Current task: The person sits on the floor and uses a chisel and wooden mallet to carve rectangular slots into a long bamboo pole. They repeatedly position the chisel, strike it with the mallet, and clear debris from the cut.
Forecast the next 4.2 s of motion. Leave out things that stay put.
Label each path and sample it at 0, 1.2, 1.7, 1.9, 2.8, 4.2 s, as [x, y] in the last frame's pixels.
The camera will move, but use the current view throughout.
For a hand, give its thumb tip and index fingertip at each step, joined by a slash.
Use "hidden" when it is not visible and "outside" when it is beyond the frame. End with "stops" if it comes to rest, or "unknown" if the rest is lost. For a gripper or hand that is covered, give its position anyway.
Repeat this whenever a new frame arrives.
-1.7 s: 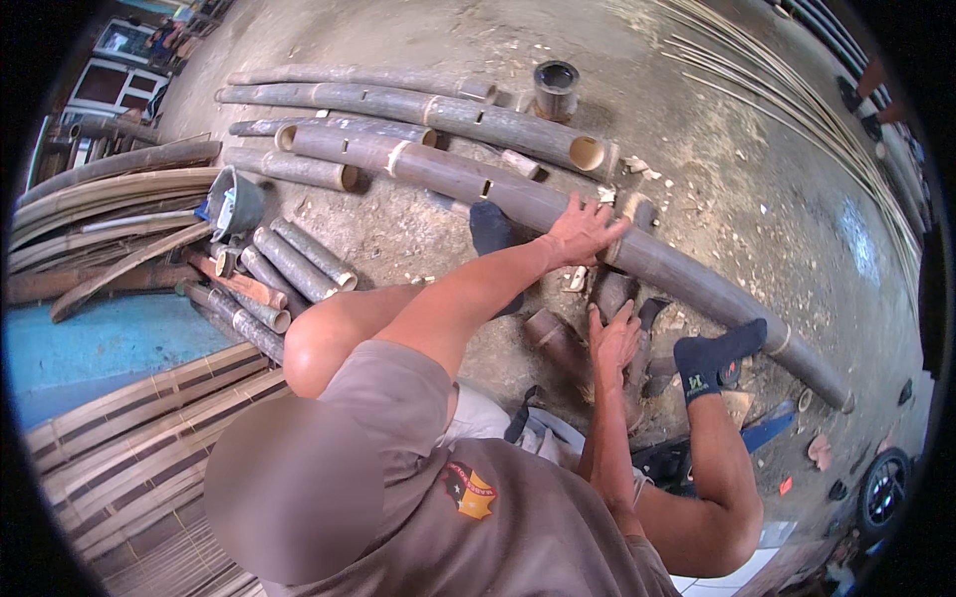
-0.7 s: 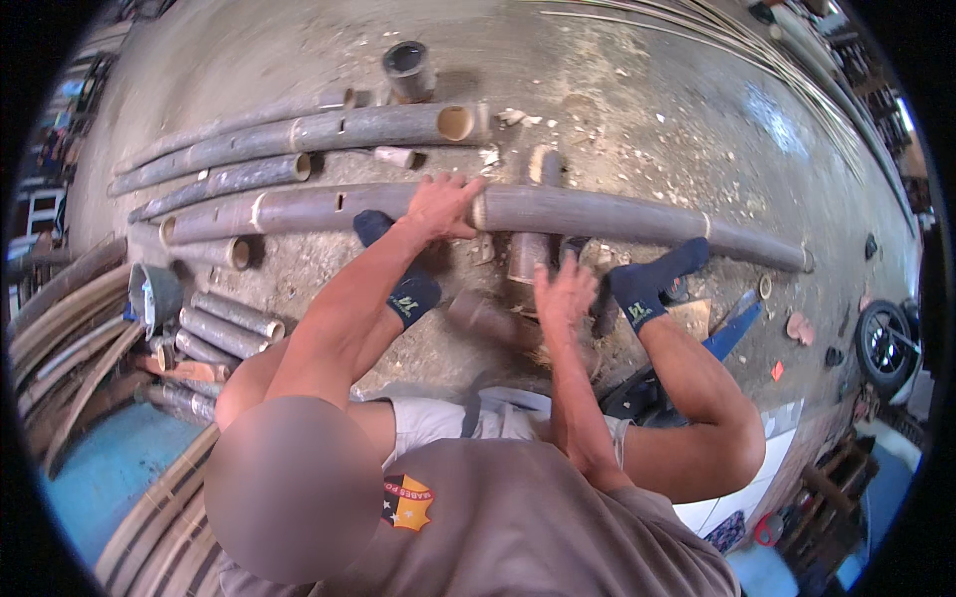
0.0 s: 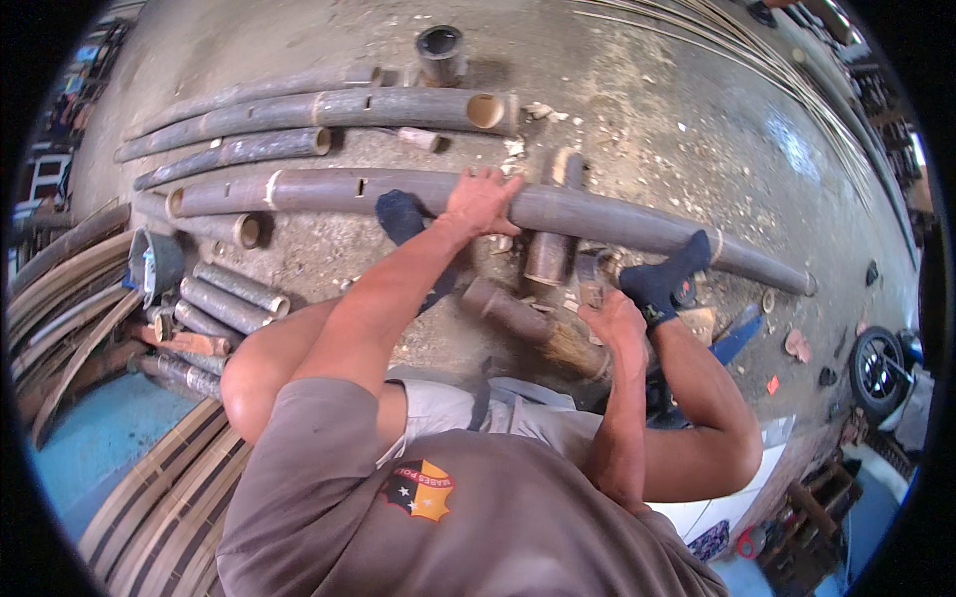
wooden-handled chisel: [592, 287] [393, 9] [416, 21] [569, 130] [630, 231] [630, 214]
thick frayed bamboo mallet: [538, 328] [535, 327] [556, 317] [686, 307] [726, 313] [709, 298]
left hand: [512, 236]/[517, 182] outside/[402, 9] [438, 14]/[431, 17] [596, 150]/[569, 124] [632, 241]/[621, 215] [627, 216]/[606, 197]
right hand: [582, 310]/[601, 305] [549, 343]/[560, 333] [577, 361]/[589, 346] [699, 335]/[660, 318] [679, 375]/[684, 336] [738, 292]/[756, 275]

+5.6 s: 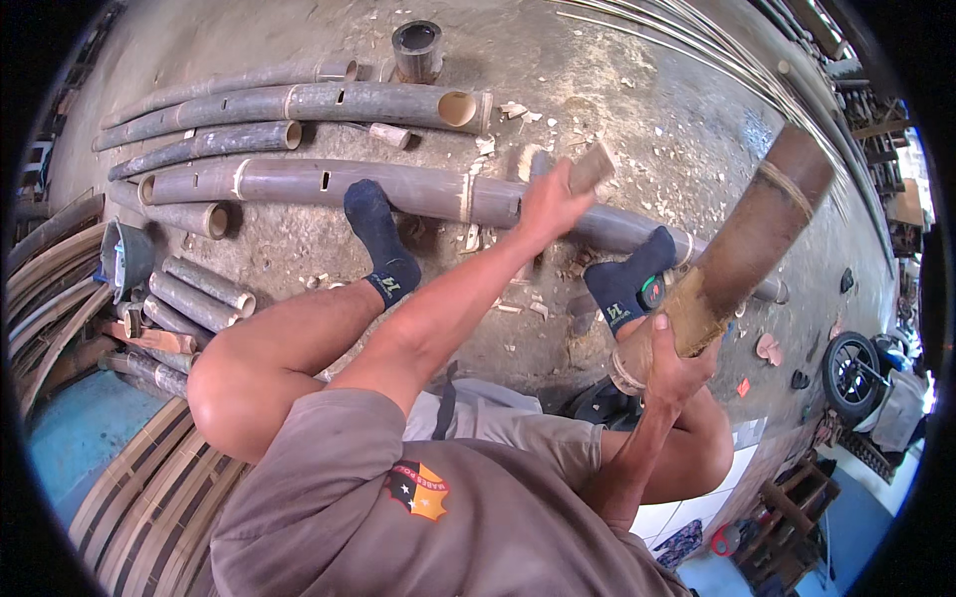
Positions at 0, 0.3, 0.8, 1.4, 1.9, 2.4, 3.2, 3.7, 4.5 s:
wooden-handled chisel: [577, 179] [561, 129] [544, 163] [362, 8] [409, 71] [465, 156] [467, 158] [487, 152] [488, 163]
thick frayed bamboo mallet: [726, 269] [731, 259] [729, 279] [704, 252] [691, 248] [659, 250] [655, 247] [541, 143] [535, 145]
left hand: [587, 192]/[567, 174] [573, 154]/[556, 148] [573, 176]/[558, 161] outside [438, 60]/[433, 66] [493, 153]/[483, 155] [496, 155]/[489, 163] [517, 151]/[512, 154] [519, 159]/[512, 161]
right hand: [653, 320]/[711, 301] [651, 316]/[694, 294] [645, 324]/[684, 299] [644, 303]/[664, 281] [626, 306]/[652, 286] [603, 311]/[641, 283] [600, 309]/[640, 278] [572, 198]/[598, 135] [579, 200]/[588, 120]

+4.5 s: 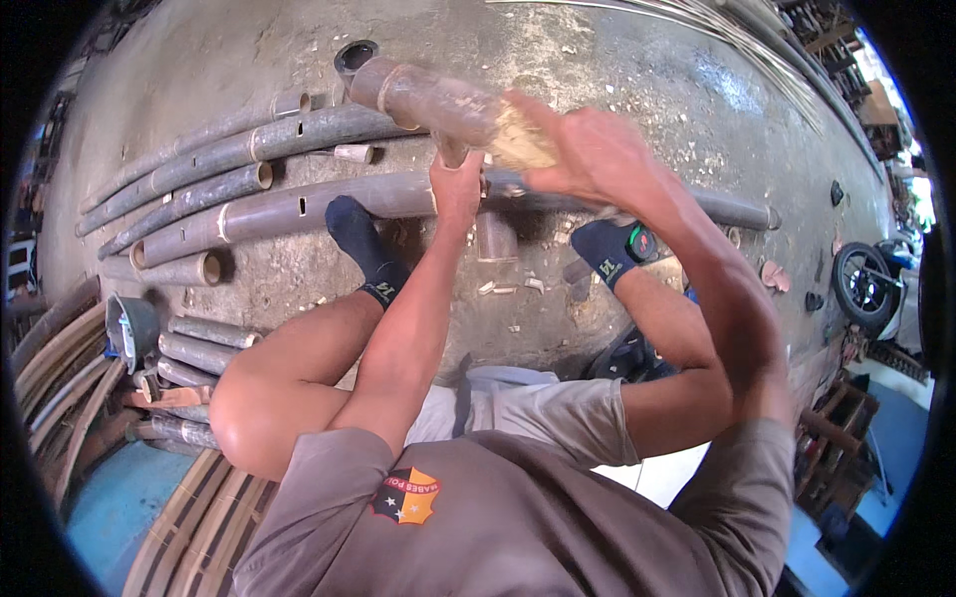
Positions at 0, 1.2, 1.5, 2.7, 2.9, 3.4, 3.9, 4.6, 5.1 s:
wooden-handled chisel: [453, 154] [552, 164] [556, 163] [522, 123] [520, 127] [521, 131] [570, 189] [470, 132] [434, 141]
thick frayed bamboo mallet: [485, 122] [657, 201] [654, 199] [654, 15] [572, 52] [604, 125] [609, 124] [683, 117] [531, 144]
left hand: [480, 143]/[475, 147] [569, 175]/[546, 159] [572, 175]/[548, 158] [549, 131]/[524, 126] [538, 131]/[511, 125] [542, 139]/[516, 132] [571, 186]/[554, 166] [496, 138]/[485, 141] [458, 131]/[458, 139]
right hand: [539, 164]/[530, 87] [650, 272]/[682, 228] [654, 271]/[684, 230] [671, 64]/[694, 38] [614, 111]/[627, 50] [636, 123]/[661, 98] [638, 194]/[658, 135] [644, 155]/[675, 98] [562, 209]/[578, 128]

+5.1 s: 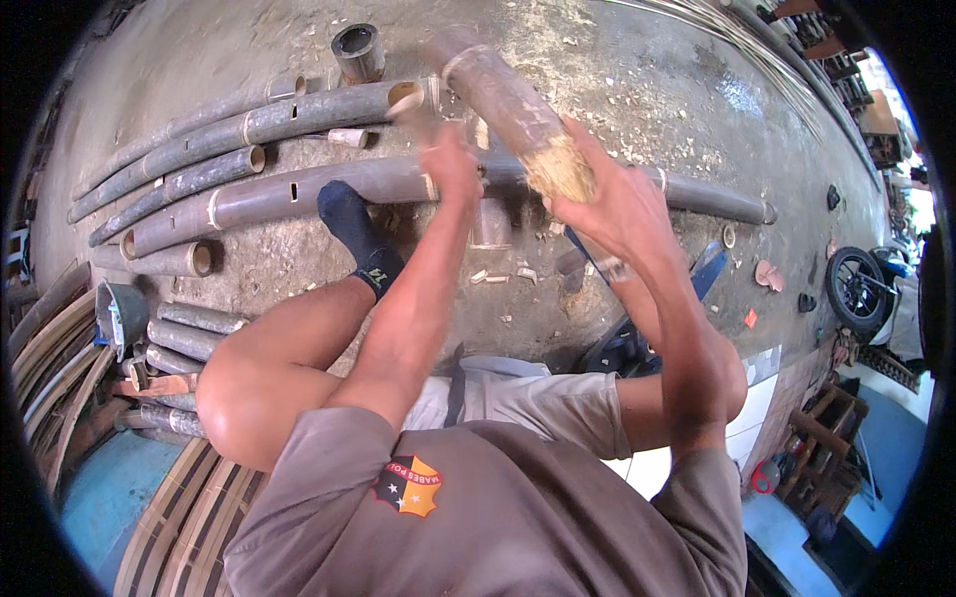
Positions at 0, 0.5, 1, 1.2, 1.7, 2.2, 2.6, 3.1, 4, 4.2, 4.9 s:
long slotted bamboo pole: [421, 178] [421, 178] [421, 178] [421, 178] [421, 178] [421, 178] [435, 176] [435, 176] [435, 175] stops
wooden-handled chisel: [430, 131] [458, 119] [503, 123] [518, 123] [421, 53] [579, 206] [485, 213] [477, 211] [495, 207] [487, 207] [495, 223]
thick frayed bamboo mallet: [530, 134] [641, 146] [568, 105] [614, 139] [523, 311] [484, 297] stops
left hand: [455, 122]/[454, 130] [485, 114]/[475, 118] [528, 131]/[507, 118] [540, 147]/[526, 133] [469, 61]/[435, 53] [535, 228]/[557, 167] [424, 202]/[438, 150] [424, 207]/[437, 153] [423, 208]/[436, 153] [426, 208]/[440, 152] [437, 208]/[445, 149]
right hand: [560, 202]/[578, 121] [623, 190]/[668, 134] [598, 134]/[624, 78] [614, 197]/[637, 135] [552, 354]/[563, 293] [589, 190]/[577, 177] [467, 233]/[484, 215] [462, 227]/[481, 206] [482, 229]/[493, 201] [471, 226]/[481, 207] [482, 212]/[485, 202]

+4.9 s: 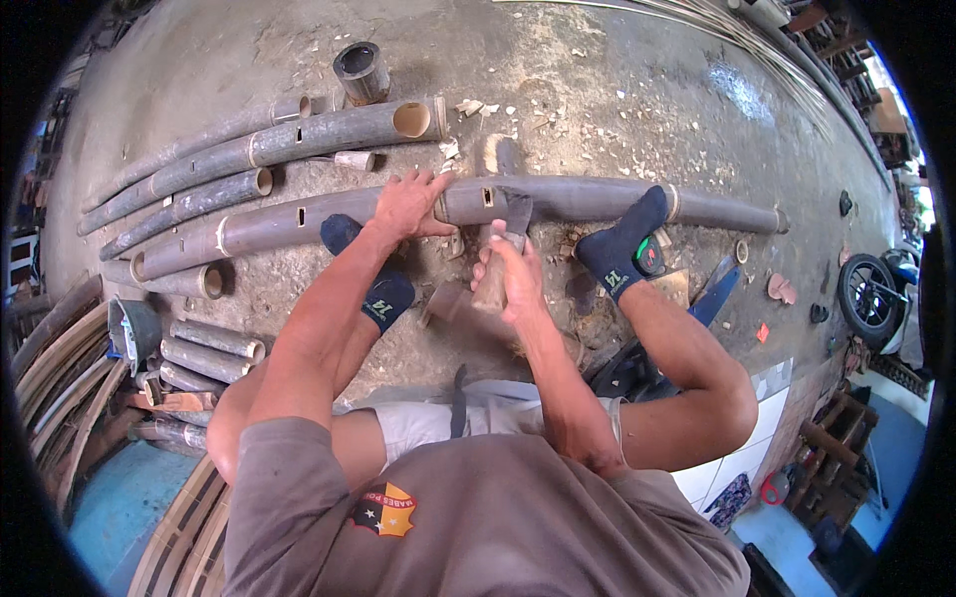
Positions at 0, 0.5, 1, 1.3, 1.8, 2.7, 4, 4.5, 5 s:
long slotted bamboo pole: [448, 201] [508, 200] [475, 191] [466, 195] [389, 208] [409, 205] stops
wooden-handled chisel: [503, 254] [525, 325] [518, 320] [530, 307] [554, 297] [541, 291] [331, 46] [600, 211] [591, 197]
thick frayed bamboo mallet: [485, 322] [485, 322] [485, 322] [485, 322] [485, 322] [485, 322] [517, 299] [674, 307] [725, 285]
left hand: [445, 235]/[451, 175] [500, 227]/[510, 175] [363, 227]/[373, 176] [422, 227]/[425, 170] [466, 231]/[477, 176] [552, 283]/[560, 232] [381, 34]/[367, 37] [608, 232]/[596, 198] [602, 213]/[587, 186]
right hand: [489, 244]/[492, 231] [512, 313]/[514, 304] [508, 307]/[509, 298] [518, 299]/[524, 290] [537, 305]/[551, 285] [535, 307]/[546, 276] [530, 339]/[539, 318] [722, 318]/[658, 290] [679, 355]/[669, 308]

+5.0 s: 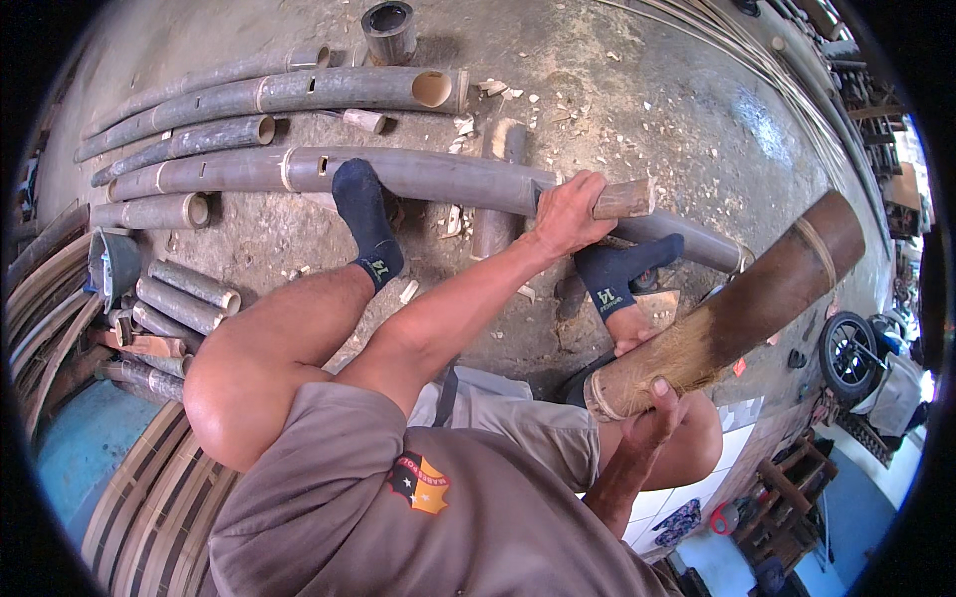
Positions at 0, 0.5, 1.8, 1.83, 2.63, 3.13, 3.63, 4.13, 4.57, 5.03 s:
wooden-handled chisel: [603, 201] [600, 184] [600, 166] [601, 162] [596, 158] [557, 134] outside outside [477, 116] [483, 124]
thick frayed bamboo mallet: [724, 321] [775, 301] [900, 273] [879, 266] [744, 217] [745, 267] [706, 265] [706, 255] [686, 256] [661, 257]
left hand: [610, 220]/[602, 190] [611, 202]/[595, 178] [610, 180]/[588, 161] [612, 179]/[590, 161] [602, 177]/[583, 153] [580, 153]/[565, 135] outside outside [506, 113]/[497, 115] [512, 124]/[503, 130]
right hand: [666, 381]/[662, 331] [693, 357]/[709, 318] [879, 255]/[873, 246] [890, 263]/[884, 253] [726, 272]/[724, 246] [689, 340]/[725, 310] [681, 308]/[685, 289] [668, 310]/[662, 292] [633, 318]/[661, 293] [616, 314]/[647, 285]

